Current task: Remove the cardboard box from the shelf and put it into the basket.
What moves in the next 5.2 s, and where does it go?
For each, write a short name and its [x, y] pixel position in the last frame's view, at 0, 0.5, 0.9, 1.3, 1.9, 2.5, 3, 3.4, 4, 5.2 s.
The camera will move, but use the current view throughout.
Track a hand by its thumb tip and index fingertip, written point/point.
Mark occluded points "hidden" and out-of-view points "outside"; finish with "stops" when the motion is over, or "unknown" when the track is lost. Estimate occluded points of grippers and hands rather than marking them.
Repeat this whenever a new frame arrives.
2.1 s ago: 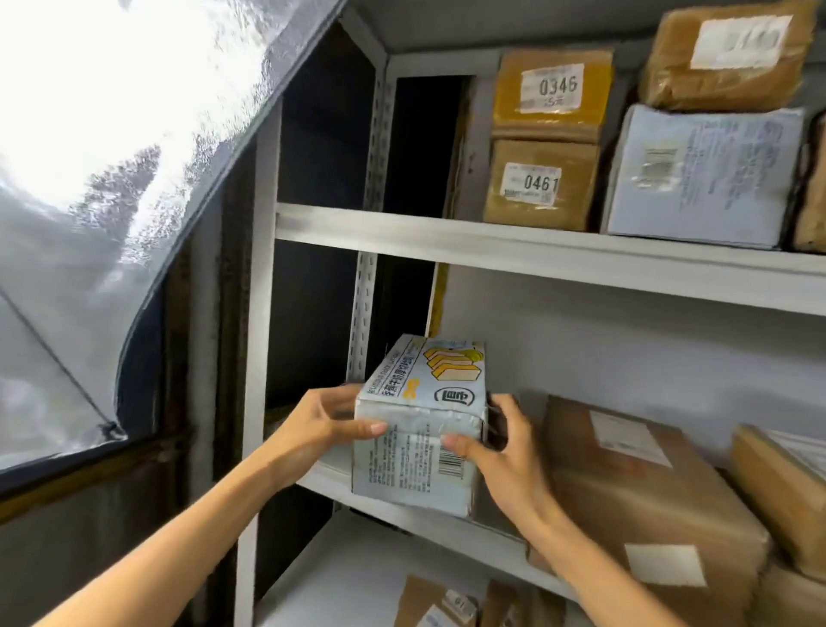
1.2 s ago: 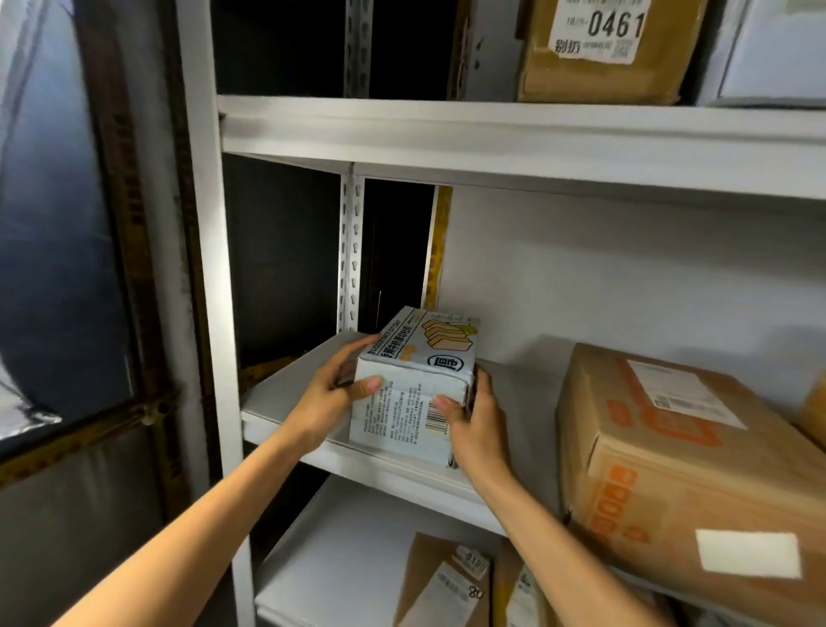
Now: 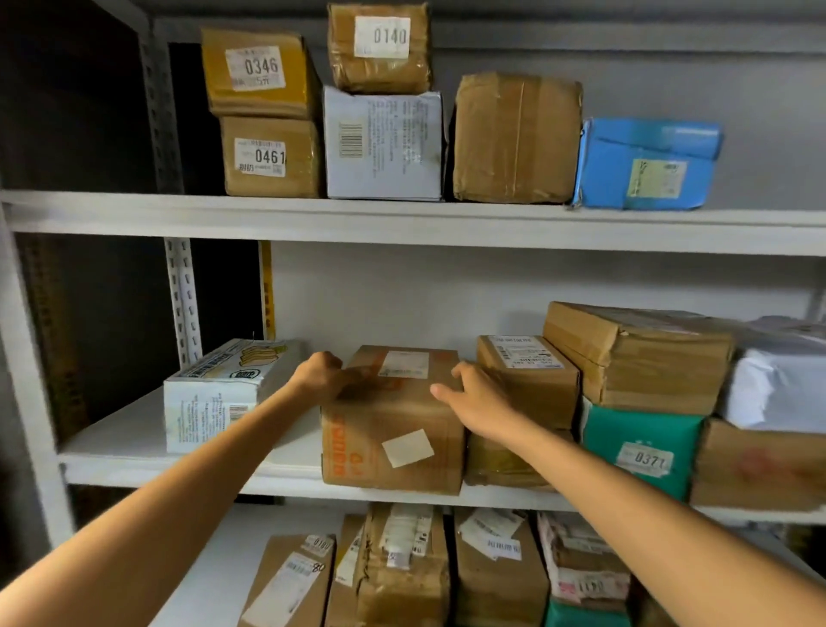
cardboard box with orange print: [395, 419] [394, 416] [387, 377] [379, 399] [394, 395] [346, 396] [363, 334] [354, 401] [352, 410] [339, 393]
left hand: [370, 371]/[351, 378] [360, 391]/[351, 391] [334, 392]/[325, 362] [317, 433]/[314, 383] [330, 458]/[303, 336] [248, 408]/[288, 417] [233, 274]/[304, 304] [278, 337]/[293, 345] [303, 390]/[302, 373] [426, 372]/[423, 346]
right hand: [433, 381]/[447, 365] [405, 387]/[437, 368] [384, 390]/[453, 354] [401, 426]/[440, 378] [460, 397]/[457, 383] [379, 525]/[402, 364] [437, 238]/[433, 283] [403, 388]/[413, 364] [375, 394]/[399, 374] [486, 386]/[492, 353]

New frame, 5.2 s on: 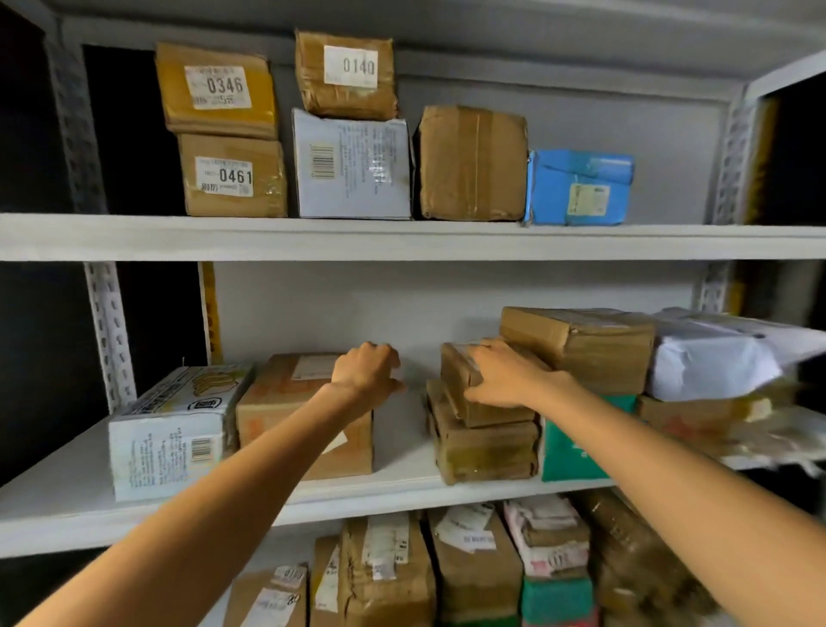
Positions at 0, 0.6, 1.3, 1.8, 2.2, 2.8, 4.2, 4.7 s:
small cardboard box with white label: [480, 385] [500, 379] [480, 365] [503, 328] [810, 257] hidden hidden hidden
left hand: [404, 382]/[397, 357] [473, 365]/[470, 377] [449, 411]/[437, 372] [476, 362]/[447, 301] [746, 296]/[714, 219] unknown
right hand: [463, 389]/[464, 358] [510, 386]/[501, 368] [487, 409]/[508, 344] [515, 372]/[541, 294] [792, 310]/outside unknown

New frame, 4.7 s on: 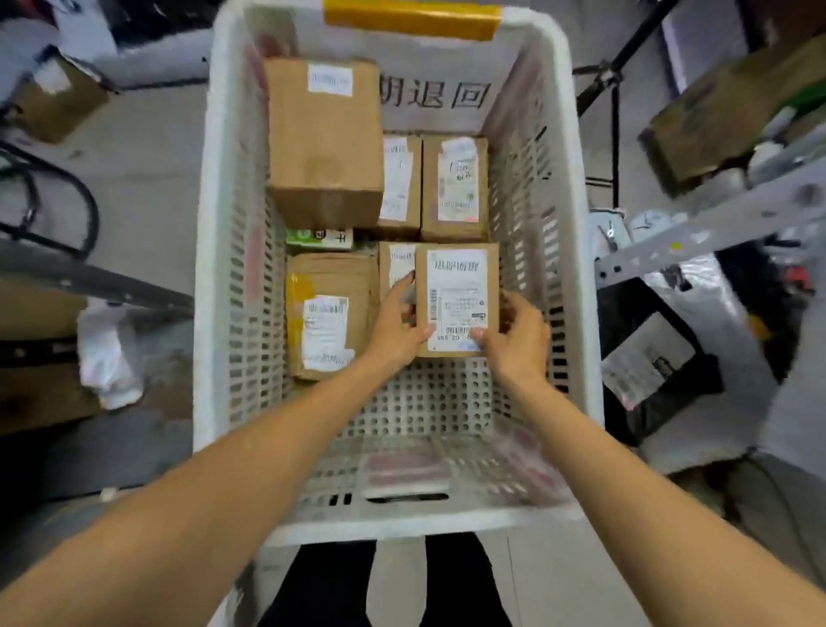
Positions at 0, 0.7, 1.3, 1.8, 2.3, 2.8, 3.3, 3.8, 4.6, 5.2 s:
small cardboard box with white label: [457, 299] [470, 282] [466, 268] [466, 268] hidden hidden hidden hidden hidden hidden
left hand: [428, 330]/[414, 279] [449, 303]/[436, 267] [405, 306]/[413, 267] [566, 610]/[601, 526] unknown
right hand: [470, 333]/[494, 296] [460, 325]/[467, 279] [432, 316]/[444, 283] outside unknown

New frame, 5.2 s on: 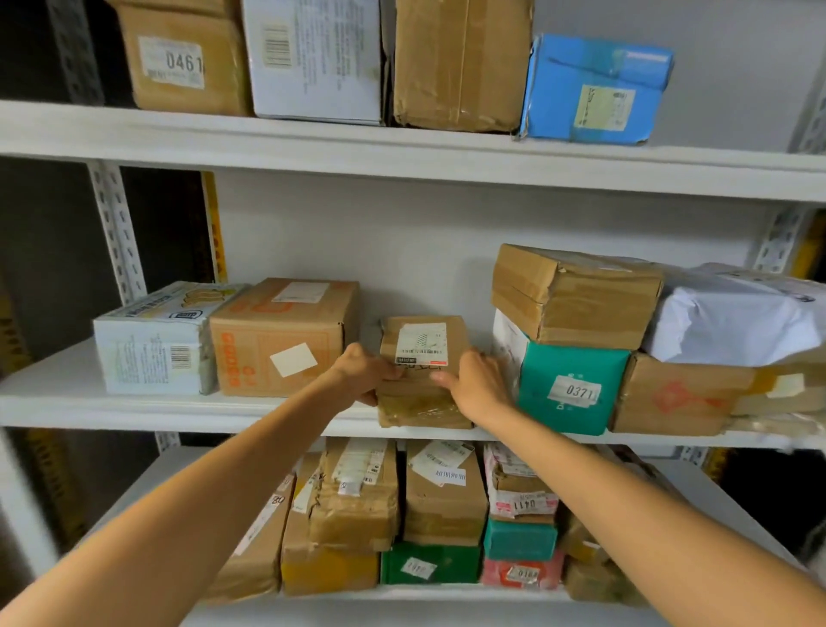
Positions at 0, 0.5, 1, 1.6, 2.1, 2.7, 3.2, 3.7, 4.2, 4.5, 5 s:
worn cardboard box with yellow tape: [423, 370] [417, 373] [421, 367] [420, 322] [441, 297] [399, 319] [412, 300] [296, 284] [287, 280] stops
left hand: [404, 373]/[393, 375] [409, 363]/[398, 364] [399, 397]/[396, 382] [373, 374]/[365, 329] [445, 380]/[420, 281] [359, 378]/[365, 348] [364, 267]/[361, 274] [265, 283]/[261, 263] [257, 297]/[249, 274] [263, 294]/[253, 274] [404, 342]/[415, 310]
right hand: [429, 372]/[456, 364] [427, 363]/[452, 358] [425, 397]/[453, 382] [431, 382]/[471, 337] [473, 325]/[468, 309] [412, 388]/[430, 287] [438, 307]/[460, 287] [319, 288]/[346, 272] [307, 297]/[331, 280] [308, 303]/[332, 272] [443, 364]/[455, 335]

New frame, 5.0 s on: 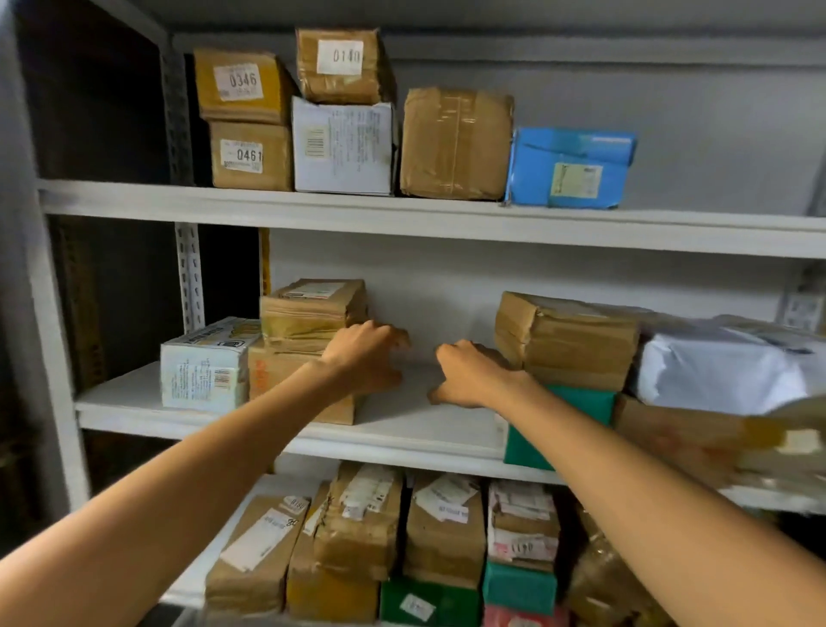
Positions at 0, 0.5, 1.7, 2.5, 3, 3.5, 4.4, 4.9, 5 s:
flat cardboard box with barcode label: [567, 340] [567, 340] [545, 342] [551, 353] [554, 342] [554, 342] outside hidden hidden
left hand: [398, 371]/[412, 345] [520, 392]/[512, 361] [548, 329]/[530, 330] [544, 315]/[538, 328] [553, 336]/[531, 337] [548, 405]/[506, 330] outside unknown
right hand: [430, 392]/[444, 368] [598, 432]/[602, 403] [584, 314]/[649, 293] [579, 320]/[607, 323] [577, 343]/[587, 329] [597, 410]/[619, 320] outside unknown

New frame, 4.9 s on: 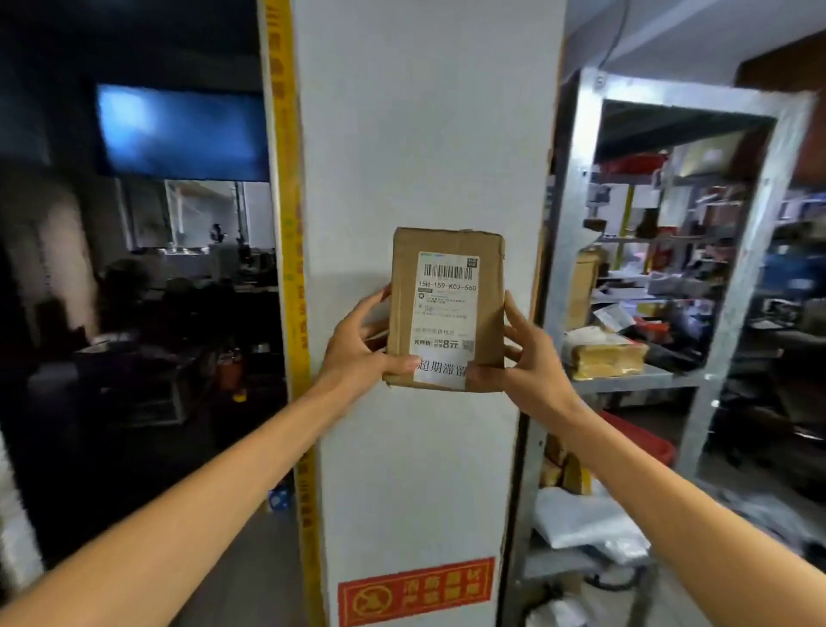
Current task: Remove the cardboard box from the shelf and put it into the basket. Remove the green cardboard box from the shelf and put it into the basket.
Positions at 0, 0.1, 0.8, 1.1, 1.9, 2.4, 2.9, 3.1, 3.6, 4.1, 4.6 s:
flat cardboard box with barcode label: [445, 309] [521, 318] outside outside outside outside outside outside outside outside outside
left hand: [420, 367]/[394, 290] [488, 376]/[470, 296] outside outside outside outside outside outside outside outside outside
right hand: [469, 377]/[497, 291] [540, 386]/[566, 302] outside outside outside outside outside outside outside outside outside

